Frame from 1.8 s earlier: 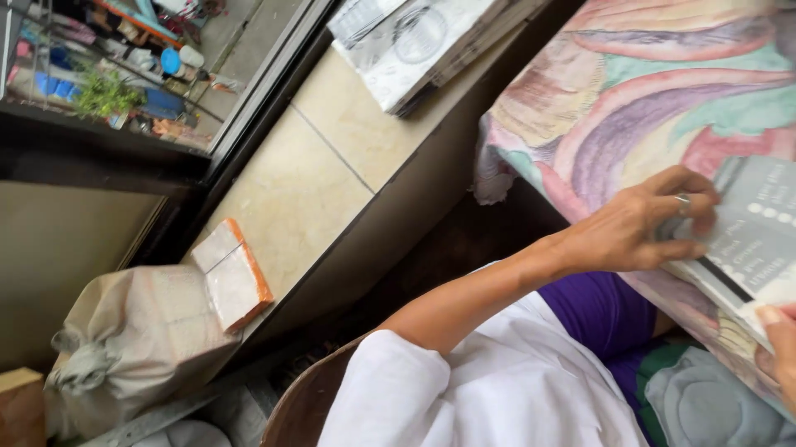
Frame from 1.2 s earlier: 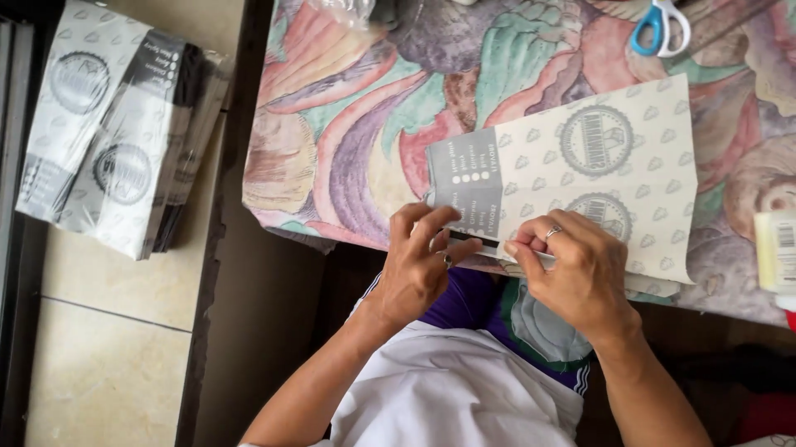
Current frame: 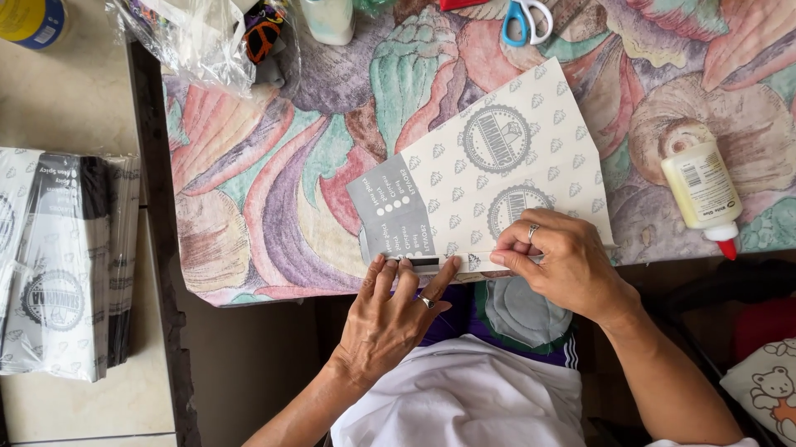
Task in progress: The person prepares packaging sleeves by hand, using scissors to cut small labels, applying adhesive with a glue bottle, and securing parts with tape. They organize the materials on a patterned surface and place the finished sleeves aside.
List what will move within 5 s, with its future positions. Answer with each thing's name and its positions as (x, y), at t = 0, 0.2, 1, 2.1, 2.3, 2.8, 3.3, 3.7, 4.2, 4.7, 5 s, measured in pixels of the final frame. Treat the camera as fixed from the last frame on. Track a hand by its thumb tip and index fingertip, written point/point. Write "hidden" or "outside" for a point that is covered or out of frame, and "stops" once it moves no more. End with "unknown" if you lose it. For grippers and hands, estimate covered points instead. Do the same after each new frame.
printed paper shawarma sleeve: (485, 186) (485, 186) (485, 181) (487, 181) (486, 179) (488, 184) (482, 186) (464, 196) (480, 196) stops
clear plastic bag of supplies: (205, 40) (205, 40) (205, 40) (205, 40) (205, 40) (205, 40) (205, 40) (205, 40) (142, 51) (232, 39) (288, 125)
left hand: (451, 299)/(456, 260) (451, 297)/(463, 260) (412, 273)/(508, 260) (421, 271)/(511, 256) (419, 272)/(510, 256) (434, 278)/(507, 251) (452, 272)/(507, 247) (455, 273)/(508, 250) (258, 199)/(242, 190) (166, 96)/(144, 75) (194, 120)/(183, 92)
right hand: (490, 253)/(505, 252) (494, 249)/(507, 254) (538, 252)/(546, 252) (558, 248)/(569, 244) (579, 246)/(594, 229) (517, 289)/(516, 256) (627, 231)/(618, 213) (287, 141)/(264, 109) (221, 169)/(175, 151) (261, 34)/outside (368, 53)/outside

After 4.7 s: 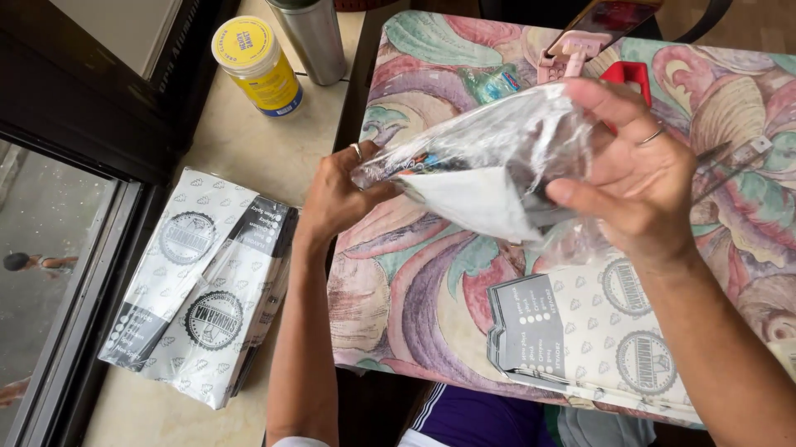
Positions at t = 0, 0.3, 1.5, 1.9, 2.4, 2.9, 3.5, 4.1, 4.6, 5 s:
printed paper shawarma sleeve: (603, 325) (603, 325) (603, 325) (603, 325) (603, 325) (603, 325) (603, 313) (593, 305) (595, 308) (600, 309)
clear plastic bag of supplies: (479, 168) (462, 224) (457, 228) (441, 187) (433, 178) (417, 161) (422, 155) stops
small yellowish tape roll: hidden (383, 224) (436, 214) (435, 173) (463, 177) (492, 181) outside (780, 400) (749, 415) (646, 402)
left hand: (397, 186)/(388, 168) (409, 208)/(396, 182) (408, 185)/(409, 192) (406, 136)/(407, 143) (408, 119)/(406, 133) (359, 94)/(360, 96) (618, 400)/(607, 378) (610, 381)/(595, 375) (616, 383)/(612, 372) (611, 382)/(613, 369)
right hand: (557, 190)/(573, 104) (562, 198)/(562, 148) (503, 207)/(483, 187) (468, 184)/(463, 162) (433, 173)/(427, 163) (487, 204)/(498, 173) outside (659, 389)/(655, 394) (706, 405)/(720, 390) (625, 404)/(654, 384)

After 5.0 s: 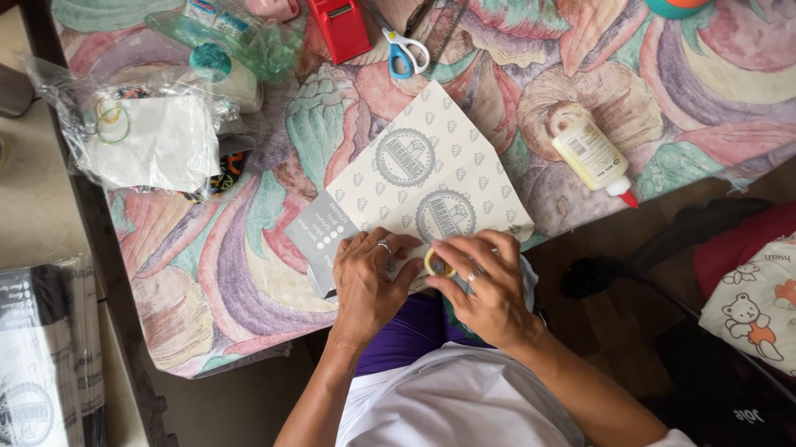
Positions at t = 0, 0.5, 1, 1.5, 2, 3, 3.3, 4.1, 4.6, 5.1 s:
small yellowish tape roll: (440, 262) (472, 258) (444, 261) hidden hidden hidden hidden hidden (295, 299) (260, 289)
left hand: (423, 258)/(415, 246) (424, 261)/(415, 246) (421, 256)/(417, 250) (445, 278)/(440, 270) (318, 293)/(319, 286) (342, 308)/(344, 284) (413, 289)/(414, 270) (409, 280)/(407, 264) (290, 290)/(285, 273) (339, 289)/(344, 301)
right hand: (429, 273)/(435, 244) (459, 268)/(476, 240) (430, 276)/(435, 247) (435, 277)/(442, 250) (446, 266)/(443, 255) (445, 269)/(443, 257) (448, 267)/(447, 255) (443, 263)/(439, 250) (440, 267)/(438, 249) (439, 259)/(432, 252)

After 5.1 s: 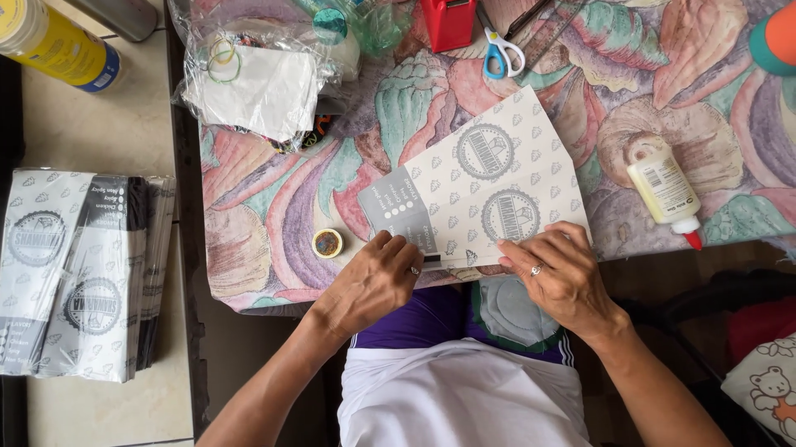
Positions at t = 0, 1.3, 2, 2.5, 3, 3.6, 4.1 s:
printed paper shawarma sleeve: (479, 190) (483, 60) (463, 183) (472, 188) (464, 199) (481, 207) (481, 209)
left hand: (399, 264)/(402, 276) (475, 287)/(466, 267) (472, 267)/(451, 237) (472, 268)/(454, 235) (484, 267)/(457, 235) (447, 260)/(447, 246) (404, 229)/(410, 226)
right hand: (504, 257)/(499, 248) (531, 157)/(545, 174) (470, 177)/(485, 187) (460, 122)/(462, 123) (475, 151)/(476, 147) (474, 233)/(473, 232) (477, 232)/(477, 235)

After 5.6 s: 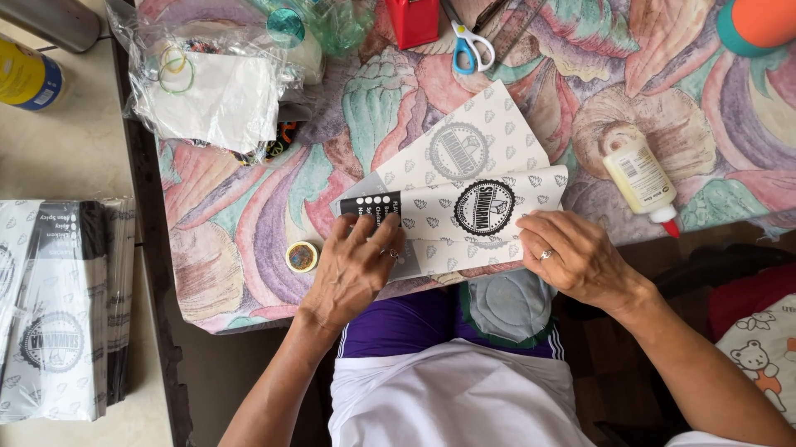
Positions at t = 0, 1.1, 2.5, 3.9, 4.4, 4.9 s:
printed paper shawarma sleeve: (458, 211) (454, 222) (430, 216) (444, 222) stops
small yellowish tape roll: (301, 257) (301, 257) hidden (438, 190) (463, 182) (487, 174)
left hand: (389, 236)/(396, 242) (415, 245)/(416, 253) (446, 284)/(446, 256) (451, 271)/(467, 239) (447, 278)/(469, 242) (453, 281)/(471, 243)
right hand: (526, 235)/(524, 234) (544, 237)/(511, 245) (419, 212)/(385, 221) (449, 199)/(438, 195) (448, 197)/(433, 192) (411, 211)/(401, 205)

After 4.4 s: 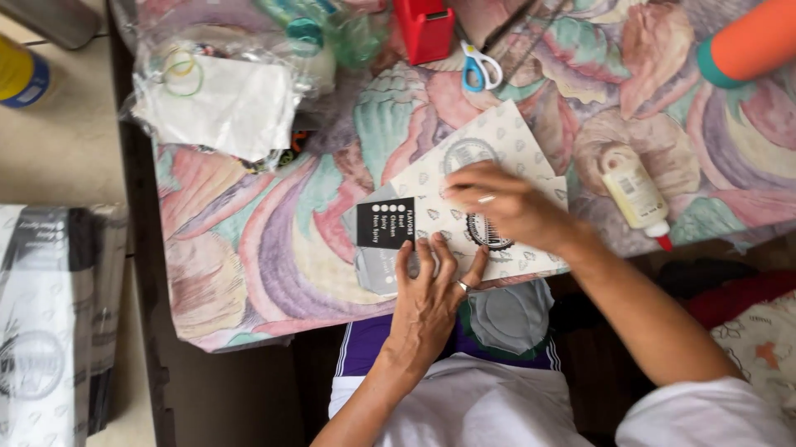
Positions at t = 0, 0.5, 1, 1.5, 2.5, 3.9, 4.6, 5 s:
printed paper shawarma sleeve: (463, 228) (465, 231) (470, 228) (473, 225) (290, 272) (274, 255) stops
small yellowish tape roll: (478, 191) (501, 184) (524, 177) (587, 195) (586, 196) (591, 195) stops
left hand: (457, 286)/(484, 250) (463, 289)/(485, 251) (464, 289)/(487, 248) (461, 258)/(487, 240) (246, 302)/(247, 285) (383, 273)/(356, 223) (467, 282)/(464, 271) (468, 279)/(461, 276)
right hand: (464, 205)/(450, 201) (428, 218)/(418, 213) (528, 191)/(516, 183) (583, 204)/(581, 187) (582, 204)/(581, 188) (596, 211)/(601, 195) (515, 274)/(511, 263) (514, 272)/(512, 268)

